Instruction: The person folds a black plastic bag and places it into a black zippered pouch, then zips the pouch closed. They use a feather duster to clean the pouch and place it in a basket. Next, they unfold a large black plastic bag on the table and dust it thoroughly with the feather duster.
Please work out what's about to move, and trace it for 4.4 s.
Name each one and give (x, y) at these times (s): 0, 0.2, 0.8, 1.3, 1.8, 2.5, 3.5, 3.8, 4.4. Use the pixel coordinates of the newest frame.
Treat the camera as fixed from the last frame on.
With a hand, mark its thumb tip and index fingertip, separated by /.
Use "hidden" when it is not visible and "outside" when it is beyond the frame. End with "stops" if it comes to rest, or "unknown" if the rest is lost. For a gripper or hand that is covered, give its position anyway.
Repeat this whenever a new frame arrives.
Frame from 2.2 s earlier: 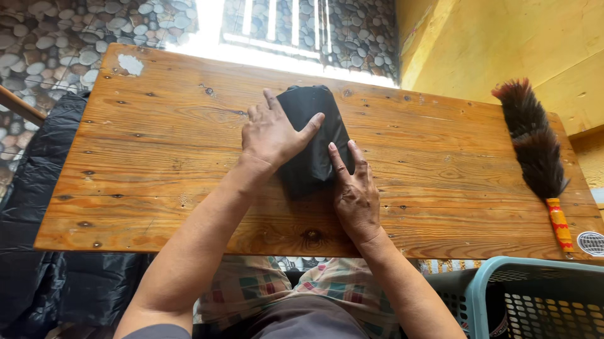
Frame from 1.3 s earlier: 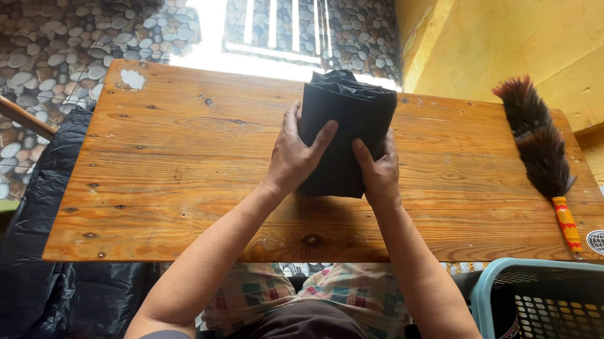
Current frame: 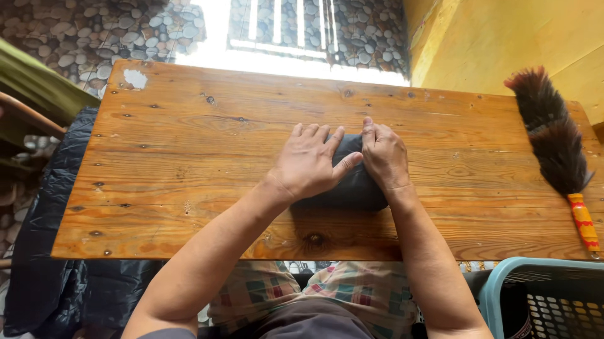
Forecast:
folded black plastic bag: (347, 175) (345, 175) (340, 171) (341, 166) (335, 163) (335, 164) (341, 148) (337, 150) (343, 154)
left hand: (361, 155)/(342, 130) (351, 158)/(337, 132) (341, 145)/(307, 111) (334, 137)/(306, 128) (321, 125)/(305, 128) (322, 122)/(314, 138) (327, 149)/(315, 143) (326, 152)/(292, 120) (353, 161)/(325, 116)
right hand: (367, 119)/(363, 138) (366, 120)/(362, 140) (375, 120)/(369, 139) (372, 122)/(378, 139) (328, 124)/(341, 134) (331, 129)/(342, 135) (328, 105)/(339, 122) (321, 110)/(333, 126) (324, 111)/(337, 122)

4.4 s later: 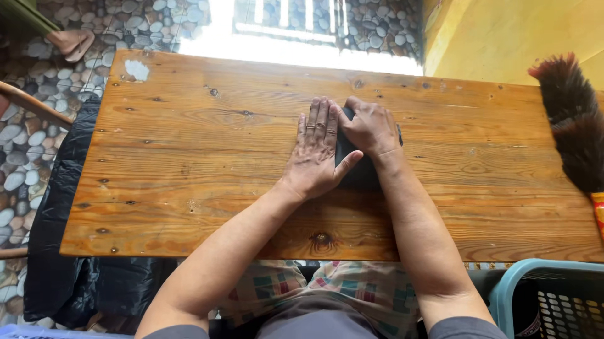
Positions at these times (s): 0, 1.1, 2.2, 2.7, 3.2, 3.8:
folded black plastic bag: (351, 149) (335, 118) (325, 147) (334, 151) (338, 154) (340, 153)
left hand: (363, 158)/(333, 109) (308, 90)/(303, 90) (311, 98)/(308, 118) (319, 104)/(316, 122) (349, 130)/(307, 86) (351, 153)/(319, 114)
right hand: (332, 104)/(345, 114) (363, 122)/(375, 114) (323, 133)/(330, 102) (328, 108)/(337, 102) (328, 110)/(341, 125) (324, 111)/(342, 126)

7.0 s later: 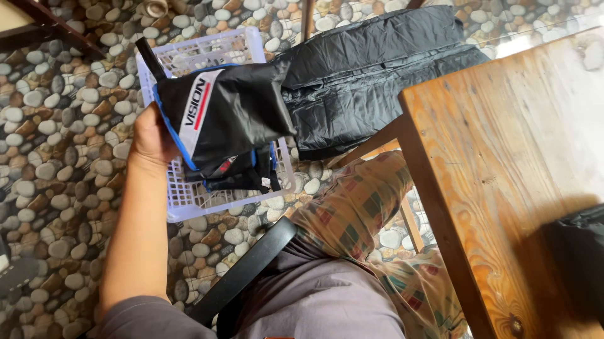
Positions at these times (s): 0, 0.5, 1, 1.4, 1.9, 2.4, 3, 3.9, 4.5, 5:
folded black plastic bag: hidden outside outside outside (603, 285) outside outside outside outside outside
black VISION pouch with blue zipper: (226, 113) (523, 57) outside outside (566, 302) (566, 302) (563, 258) outside outside outside
left hand: (174, 108)/(189, 88) (460, 75)/(466, 56) outside (577, 332)/outside (546, 273)/(572, 237) (568, 278)/(599, 240) outside outside outside outside

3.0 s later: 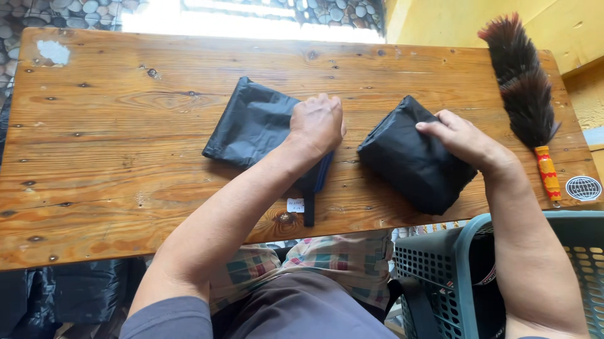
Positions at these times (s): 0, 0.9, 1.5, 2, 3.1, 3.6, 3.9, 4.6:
folded black plastic bag: (415, 155) (384, 137) (369, 141) (362, 146) (357, 116) (332, 132) (324, 134) (330, 123)
black VISION pouch with blue zipper: (264, 130) (271, 91) (267, 75) (266, 79) (340, 11) (312, 16) (280, 16) (270, 18)
left hand: (341, 124)/(332, 115) (357, 72)/(346, 69) (342, 75)/(341, 81) (332, 78)/(329, 97) (321, 74)/(269, 46) (329, 102)/(303, 78) (303, 81)/(283, 78) (300, 86)/(286, 87)
right hand: (421, 124)/(431, 133) (388, 126)/(395, 96) (359, 124)/(357, 98) (352, 125)/(348, 98) (376, 81)/(397, 58) (351, 93)/(370, 68) (336, 114)/(347, 75) (336, 121)/(349, 106)

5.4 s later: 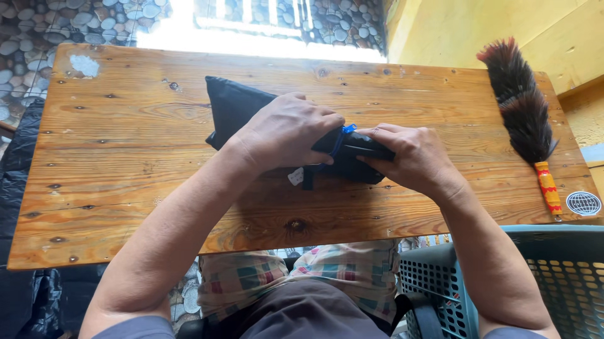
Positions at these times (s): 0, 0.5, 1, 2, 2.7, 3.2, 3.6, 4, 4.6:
folded black plastic bag: (359, 155) (350, 131) (332, 146) hidden hidden hidden hidden hidden hidden
black VISION pouch with blue zipper: (264, 121) (307, 43) (303, 56) (327, 72) (292, 71) (290, 87) (364, 132) (359, 164) (350, 167)
left hand: (330, 163)/(326, 134) (316, 94)/(257, 53) (324, 108)/(284, 81) (334, 133)/(302, 110) (320, 114)/(292, 98) (306, 112)/(308, 109) (356, 165)/(342, 130) (361, 163)/(371, 139) (350, 160)/(344, 149)
right hand: (362, 156)/(356, 132) (363, 126)/(368, 115) (335, 123)/(349, 107) (338, 134)/(343, 126) (328, 122)/(328, 117) (317, 108)/(329, 95) (377, 129)/(390, 124) (370, 160)/(370, 144) (367, 174)/(366, 142)

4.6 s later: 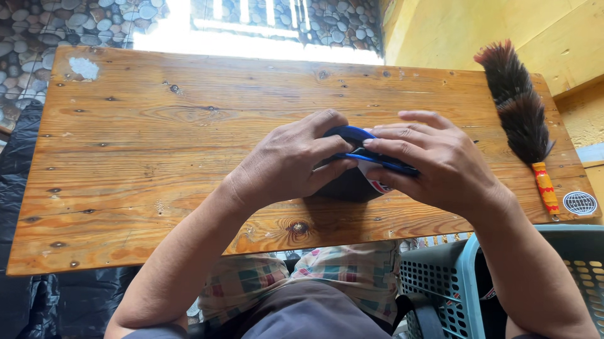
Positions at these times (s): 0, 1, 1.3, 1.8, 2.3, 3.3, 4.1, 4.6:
black VISION pouch with blue zipper: (354, 169) (353, 170) (351, 171) (354, 171) (348, 170) (347, 171) (337, 171) (330, 177)
left hand: (354, 163)/(348, 152) (361, 155)/(354, 147) (362, 148)/(352, 148) (360, 146)/(344, 152) (347, 155)/(335, 143) (342, 152)/(339, 139) (340, 151)/(344, 144) (332, 152)/(335, 148)
right hand: (370, 176)/(369, 145) (370, 162)/(368, 156) (368, 158)/(369, 155) (366, 159)/(369, 139) (365, 160)/(366, 143) (358, 156)/(369, 144) (348, 156)/(353, 131) (320, 161)/(315, 147)

